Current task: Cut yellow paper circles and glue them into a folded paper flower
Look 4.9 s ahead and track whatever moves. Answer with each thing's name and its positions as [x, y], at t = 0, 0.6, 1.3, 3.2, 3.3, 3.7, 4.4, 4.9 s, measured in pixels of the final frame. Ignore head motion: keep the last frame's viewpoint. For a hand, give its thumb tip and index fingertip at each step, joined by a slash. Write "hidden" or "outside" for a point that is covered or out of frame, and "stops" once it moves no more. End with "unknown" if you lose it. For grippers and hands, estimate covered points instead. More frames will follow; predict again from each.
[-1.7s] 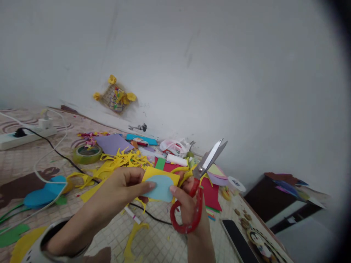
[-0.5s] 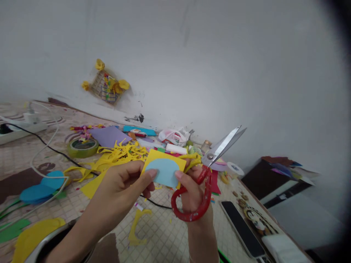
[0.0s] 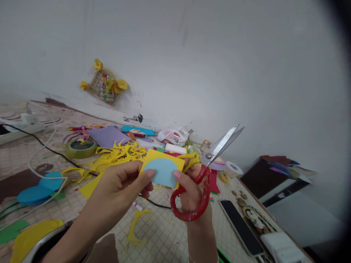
scissors with red and yellow handles: [204, 165] [204, 167] [195, 168] [145, 183] stops
yellow paper stacked with a light blue petal template: [162, 170] [162, 170] [149, 174] [108, 155] [112, 157] [116, 159] [111, 158] [110, 158]
left hand: [157, 172]/[152, 194] [157, 172]/[151, 194] [163, 174]/[163, 174] [122, 149]/[123, 153] [127, 152]/[127, 157] [132, 157]/[132, 162] [129, 155]/[124, 161] [129, 154]/[124, 161]
right hand: [176, 170]/[181, 167] [175, 170]/[180, 165] [164, 175]/[169, 166] [123, 207]/[124, 193] [128, 207]/[128, 189] [130, 203]/[130, 195] [129, 203]/[133, 194] [128, 202]/[135, 194]

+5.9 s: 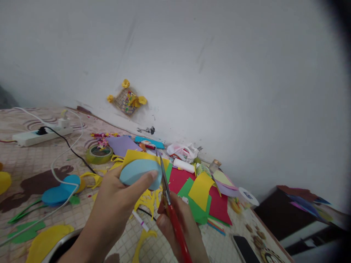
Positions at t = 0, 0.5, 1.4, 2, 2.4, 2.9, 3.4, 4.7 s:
scissors with red and yellow handles: [168, 201] [170, 201] [214, 194] [152, 208] [164, 205] [167, 205] stops
yellow paper stacked with a light blue petal template: [141, 172] [141, 170] [174, 195] [119, 155] [141, 168] [144, 171] stops
left hand: [156, 169]/[150, 172] [155, 170]/[150, 170] [185, 202]/[181, 210] [139, 155]/[132, 162] [157, 170]/[155, 174] [158, 175]/[151, 187] [158, 174]/[152, 186] [157, 175]/[154, 182]
right hand: [154, 217]/[155, 210] [159, 223]/[163, 211] [186, 197]/[191, 194] [142, 240]/[136, 223] [151, 237]/[145, 216] [154, 233]/[150, 212] [155, 230]/[152, 212] [151, 225]/[157, 217]

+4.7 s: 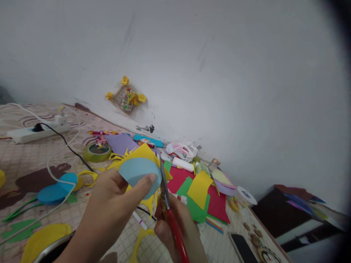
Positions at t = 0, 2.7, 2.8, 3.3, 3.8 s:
scissors with red and yellow handles: [167, 204] [170, 206] [170, 206] [173, 211] [203, 198]
yellow paper stacked with a light blue petal template: [141, 171] [143, 176] [144, 175] [149, 183] [154, 182]
left hand: [157, 174]/[153, 181] [156, 182]/[153, 189] [157, 181]/[153, 191] [165, 192]/[170, 202] [164, 190]/[159, 200]
right hand: [149, 225]/[156, 217] [163, 236]/[159, 217] [164, 235]/[158, 213] [169, 259]/[159, 202] [196, 217]/[186, 203]

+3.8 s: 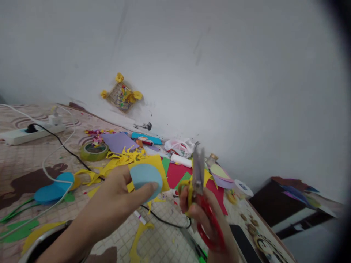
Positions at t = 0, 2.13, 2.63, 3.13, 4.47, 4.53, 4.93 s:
scissors with red and yellow handles: [198, 191] [162, 203] [162, 203] [162, 202] [164, 202] [167, 204] [208, 189]
yellow paper stacked with a light blue petal template: [148, 178] [140, 176] [139, 177] [138, 177] [138, 177] [138, 177] [161, 199]
left hand: [158, 185]/[154, 194] [151, 176]/[142, 194] [149, 174]/[146, 186] [149, 175]/[142, 187] [150, 177]/[139, 192] [149, 176]/[140, 189] [168, 199]/[164, 211]
right hand: [190, 209]/[182, 197] [152, 229]/[147, 212] [154, 228]/[148, 211] [154, 224]/[150, 214] [153, 229]/[155, 213] [159, 232]/[158, 211] [184, 205]/[187, 195]

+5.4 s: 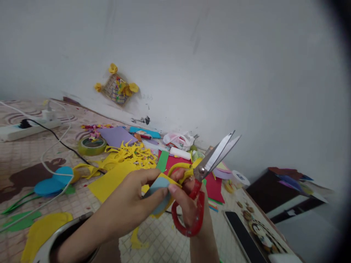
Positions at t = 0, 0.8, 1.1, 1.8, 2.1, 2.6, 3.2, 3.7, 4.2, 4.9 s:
scissors with red and yellow handles: [198, 177] [147, 198] [152, 194] [156, 195] [158, 195] [160, 195] [161, 195] stops
yellow paper stacked with a light blue petal template: [161, 193] [103, 153] [127, 167] [133, 172] [137, 174] [135, 174] [134, 174] [133, 175] [132, 176] [130, 179]
left hand: [168, 185]/[166, 198] [115, 142]/[114, 141] [136, 159]/[131, 167] [144, 165]/[137, 183] [143, 168]/[142, 178] [145, 166]/[136, 181] [145, 168]/[136, 180] [145, 167]/[140, 179] [145, 167]/[140, 178] [148, 172]/[141, 177]
right hand: [170, 186]/[175, 181] [131, 230]/[134, 201] [145, 222]/[137, 205] [141, 230]/[142, 189] [146, 227]/[146, 187] [150, 225]/[147, 189] [151, 225]/[151, 194] [155, 221]/[152, 194] [152, 219]/[152, 193] [158, 224]/[156, 194]

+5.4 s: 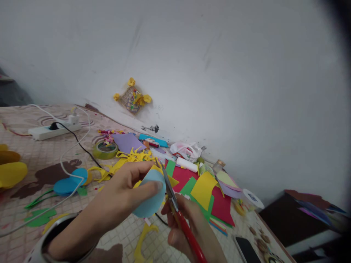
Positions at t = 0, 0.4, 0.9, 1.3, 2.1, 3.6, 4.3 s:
scissors with red and yellow handles: [176, 207] [177, 208] [179, 210] [190, 205] [208, 197] [175, 209] [177, 209]
yellow paper stacked with a light blue petal template: [150, 192] [148, 193] [147, 194] [146, 192] [175, 211] [151, 192] [149, 194]
left hand: [165, 187]/[162, 191] [165, 186]/[162, 192] [163, 188]/[158, 193] [161, 189]/[158, 188] [185, 207]/[178, 218] [163, 177]/[153, 192] [164, 177]/[152, 192]
right hand: [172, 240]/[166, 207] [172, 236]/[168, 208] [171, 238]/[171, 221] unknown

